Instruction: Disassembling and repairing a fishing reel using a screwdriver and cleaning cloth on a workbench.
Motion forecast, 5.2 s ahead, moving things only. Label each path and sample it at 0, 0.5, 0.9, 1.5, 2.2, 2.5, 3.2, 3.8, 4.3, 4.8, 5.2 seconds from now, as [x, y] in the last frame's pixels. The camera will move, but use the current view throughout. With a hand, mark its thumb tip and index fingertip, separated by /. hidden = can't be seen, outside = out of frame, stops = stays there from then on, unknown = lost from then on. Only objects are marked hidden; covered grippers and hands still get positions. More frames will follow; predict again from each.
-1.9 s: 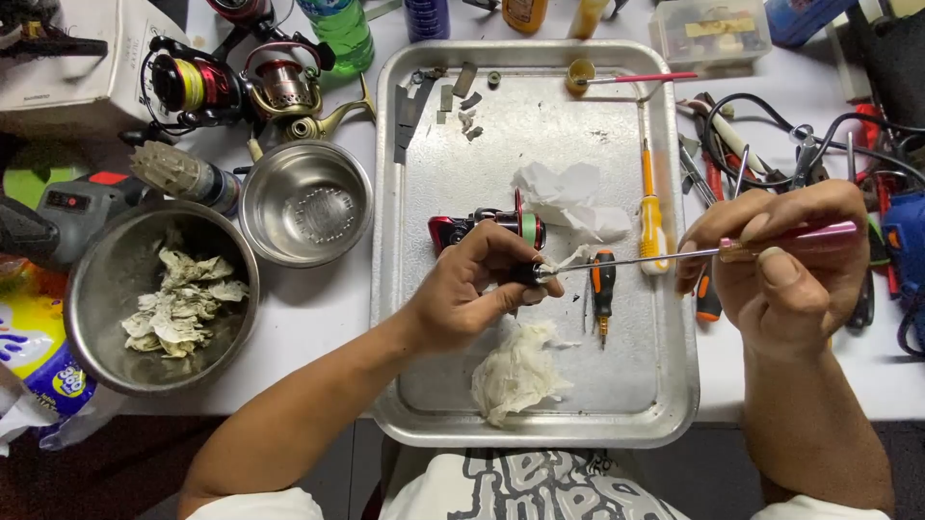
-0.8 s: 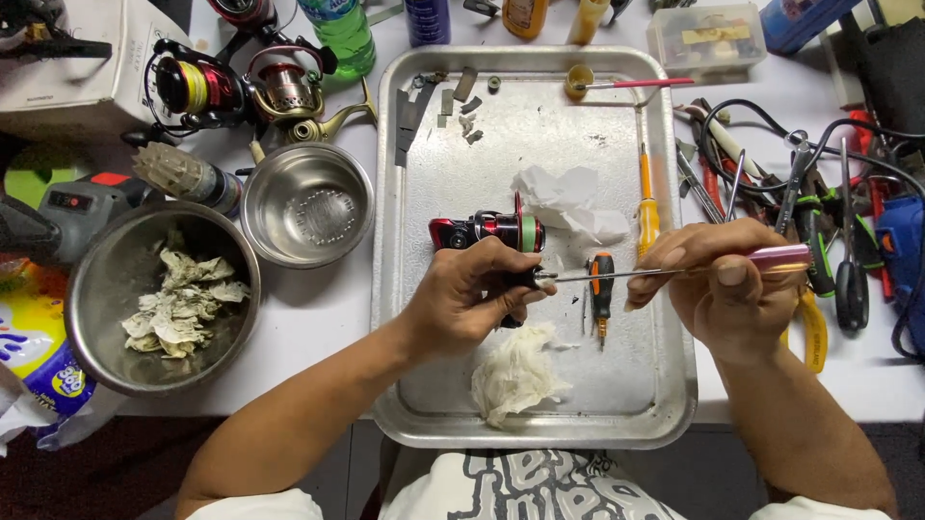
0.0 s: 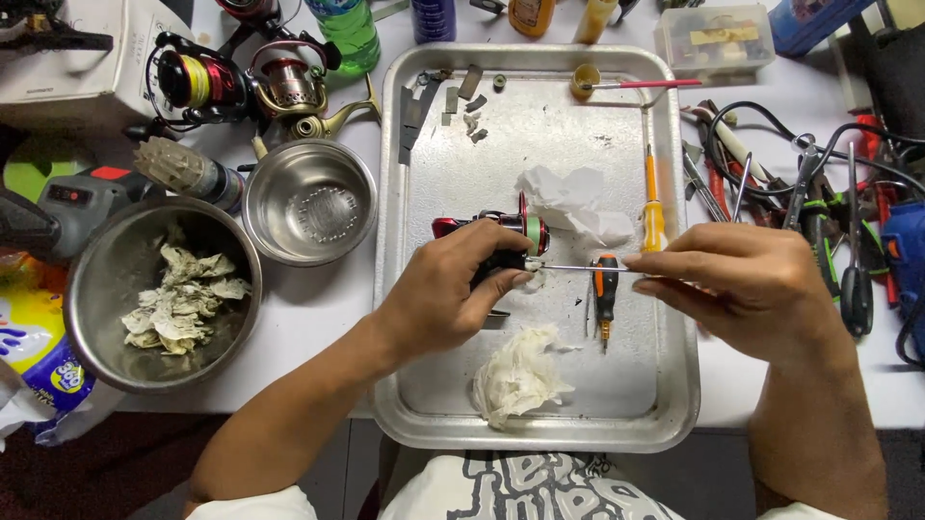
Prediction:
pink-handled screwdriver: [614, 269] [549, 272] [547, 274] [548, 274] [552, 279] [547, 288] [554, 287] [523, 295] [548, 305] [532, 291] [541, 307]
black reel crank handle: [503, 263] [497, 267] hidden hidden [495, 283] [485, 298] [500, 291] hidden hidden [495, 317] [499, 307]
small twisted tissue scrap: [532, 266] [523, 281] [525, 283] [522, 283] hidden hidden hidden hidden hidden hidden hidden
left hand: [525, 279]/[530, 251] [527, 273]/[507, 246] [530, 274]/[498, 248] [530, 271]/[495, 252] [534, 285]/[501, 272] [529, 286]/[490, 294] [529, 303]/[498, 285] [521, 291]/[494, 289] [523, 297]/[507, 291] [519, 296]/[513, 296] [524, 306]/[518, 308]
right hand: [638, 288]/[632, 263] [617, 275]/[567, 274] [601, 293]/[565, 274] [588, 298]/[564, 271] [598, 296]/[570, 271] [596, 295]/[561, 280] [573, 300]/[545, 269] [576, 309]/[529, 289] [577, 324]/[522, 293] [571, 302]/[539, 292] [577, 315]/[547, 308]

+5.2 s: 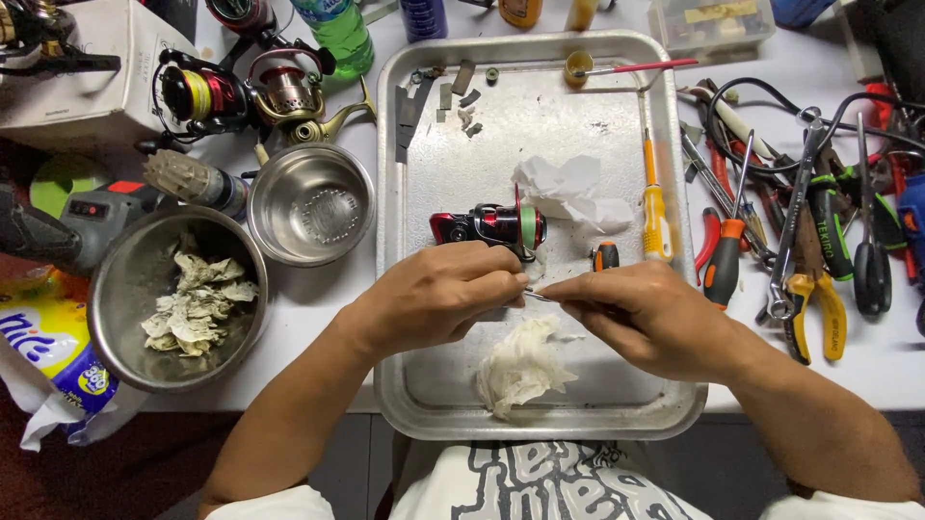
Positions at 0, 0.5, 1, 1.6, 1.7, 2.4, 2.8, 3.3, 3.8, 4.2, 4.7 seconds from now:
pink-handled screwdriver: [538, 296] [543, 295] [545, 286] [545, 284] [546, 286] [543, 288] [542, 289] [545, 296] [546, 310] [548, 298] [602, 266]
black reel crank handle: [496, 298] [500, 286] [504, 275] [504, 275] [504, 276] hidden hidden hidden hidden hidden [524, 293]
small twisted tissue scrap: hidden hidden [527, 275] [527, 274] [528, 274] [527, 275] [524, 279] hidden hidden hidden [558, 291]
left hand: [520, 295]/[514, 298] [515, 288]/[515, 294] [525, 286]/[518, 269] [526, 284]/[519, 267] [527, 290]/[519, 272] [530, 291]/[500, 286] [518, 280]/[496, 291] [526, 291]/[506, 303] [529, 305]/[502, 320] [516, 301]/[503, 290] [539, 298]/[544, 271]
right hand: [575, 303]/[544, 297] [573, 304]/[545, 293] [573, 285]/[549, 279] [580, 289]/[556, 283] [579, 290]/[555, 284] [573, 300]/[552, 283] [563, 305]/[550, 288] [573, 301]/[547, 298] [572, 312]/[541, 336] [576, 305]/[557, 340] [563, 308]/[561, 274]

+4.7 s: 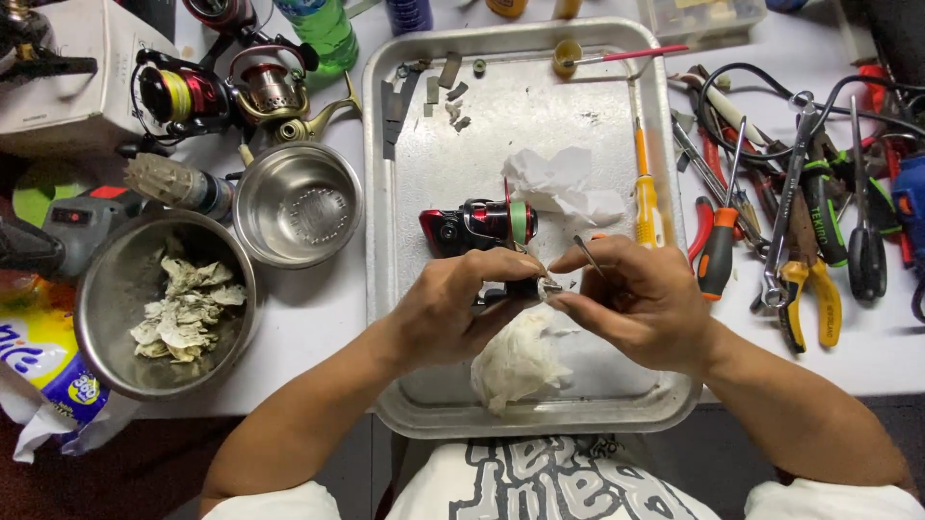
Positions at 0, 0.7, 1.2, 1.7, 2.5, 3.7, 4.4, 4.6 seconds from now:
pink-handled screwdriver: [593, 260] [599, 272] [615, 219] [598, 243] [570, 267] [594, 222] [641, 236] [680, 217]
black reel crank handle: [515, 290] [516, 286] [509, 277] [493, 286] [525, 320] [533, 310] [508, 266] [510, 260]
small twisted tissue scrap: [548, 287] [549, 285] [585, 257] [567, 272] [572, 299] [582, 291] stops
left hand: [530, 295]/[534, 268] [529, 293]/[537, 257] [525, 289]/[535, 253] [510, 290]/[524, 245] [539, 334]/[544, 302] [543, 325]/[564, 303] [535, 276]/[537, 249] [539, 277]/[536, 248]
right hand: [554, 303]/[551, 269] [569, 283]/[560, 271] [599, 258]/[593, 251] [580, 272]/[571, 267] [579, 299]/[590, 288] [617, 247]/[577, 213] [673, 265]/[647, 228] [727, 260]/[725, 234]

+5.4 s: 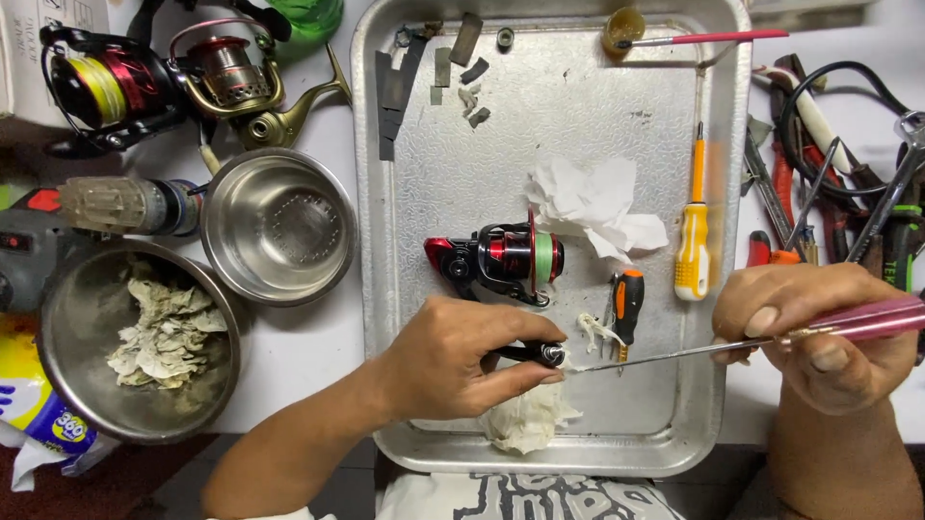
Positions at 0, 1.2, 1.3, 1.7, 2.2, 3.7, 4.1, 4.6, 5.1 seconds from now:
pink-handled screwdriver: [752, 342] [738, 419] [739, 417] [738, 413] [737, 424] [734, 416] [699, 400] [709, 395] [702, 381]
black reel crank handle: [526, 352] [544, 394] [545, 393] [547, 404] [542, 393] [517, 405] [517, 396] [524, 377] [534, 400]
left hand: [554, 378]/[557, 338] [565, 417]/[575, 385] [564, 419]/[577, 384] [564, 429]/[579, 395] [570, 425]/[568, 384] [526, 442]/[544, 393] [529, 433]/[539, 390] [544, 407]/[547, 380] [545, 425]/[569, 396]
right hand: [810, 347]/[767, 322] [783, 438]/[741, 417] [778, 432]/[737, 412] [778, 428]/[735, 409] [765, 441]/[721, 414] [774, 439]/[740, 392] [720, 415]/[703, 383] [741, 415]/[699, 374] [740, 373]/[692, 371]

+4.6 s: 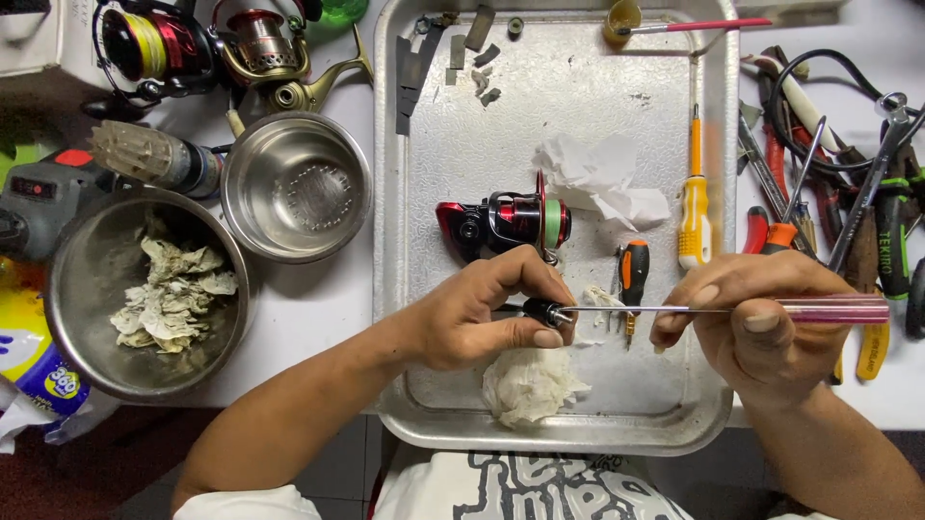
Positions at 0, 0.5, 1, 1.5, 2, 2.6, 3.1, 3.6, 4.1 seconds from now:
pink-handled screwdriver: [720, 309] [712, 296] [728, 319] [720, 314] [716, 309] [709, 305] [709, 311] [723, 312] [736, 343]
black reel crank handle: [535, 309] [545, 332] [546, 339] [545, 339] [545, 342] [543, 344] [544, 346] [545, 335] [537, 335]
left hand: [555, 338]/[558, 312] [556, 356]/[580, 328] [560, 366]/[581, 335] [561, 364]/[579, 336] [561, 370]/[579, 343] [555, 369]/[576, 342] [560, 373]/[582, 350] [561, 363]/[583, 333] [557, 359]/[588, 338]
right hand: [753, 317]/[708, 296] [749, 278]/[702, 292] [763, 309]/[711, 312] [747, 292]/[700, 306] [741, 283]/[703, 302] [731, 282]/[695, 301] [728, 286]/[694, 306] [749, 293]/[706, 303] [735, 352]/[704, 332]

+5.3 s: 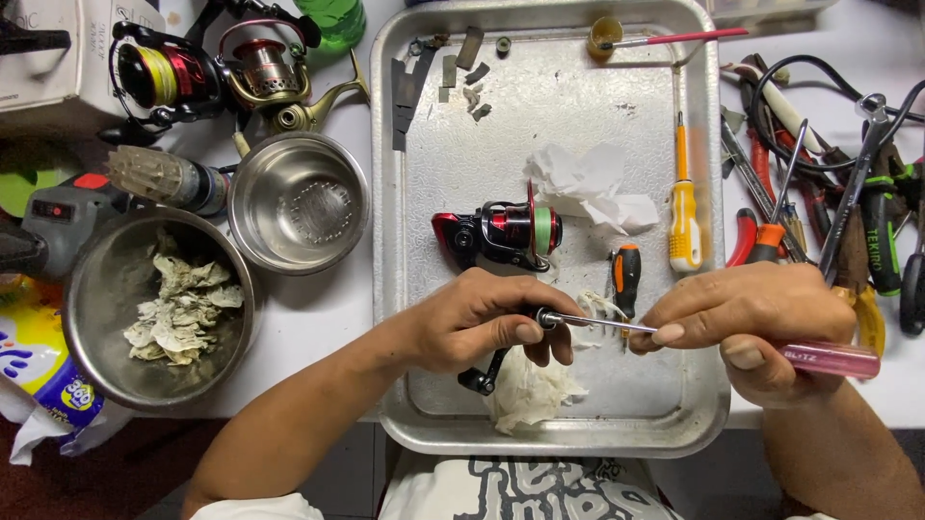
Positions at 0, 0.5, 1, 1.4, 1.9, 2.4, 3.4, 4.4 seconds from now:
pink-handled screwdriver: [701, 338] [723, 337] [706, 303] [698, 301] [698, 301] [734, 322] [696, 409] [682, 390]
black reel crank handle: [504, 347] [505, 352] [502, 349] [501, 351] [509, 345] [507, 347] [518, 324] [493, 349]
left hand: [536, 329]/[582, 317] [545, 330]/[582, 330] [540, 326]/[576, 326] [541, 327]/[571, 327] [540, 331]/[569, 323] [531, 325]/[552, 314] [540, 328]/[574, 324] [524, 323]/[570, 320]
right hand: [731, 343]/[665, 332] [744, 322]/[670, 331] [732, 271]/[673, 308] [719, 267]/[660, 303] [723, 271]/[662, 303] [777, 308]/[692, 310] [688, 422]/[644, 379] [678, 401]/[630, 366]

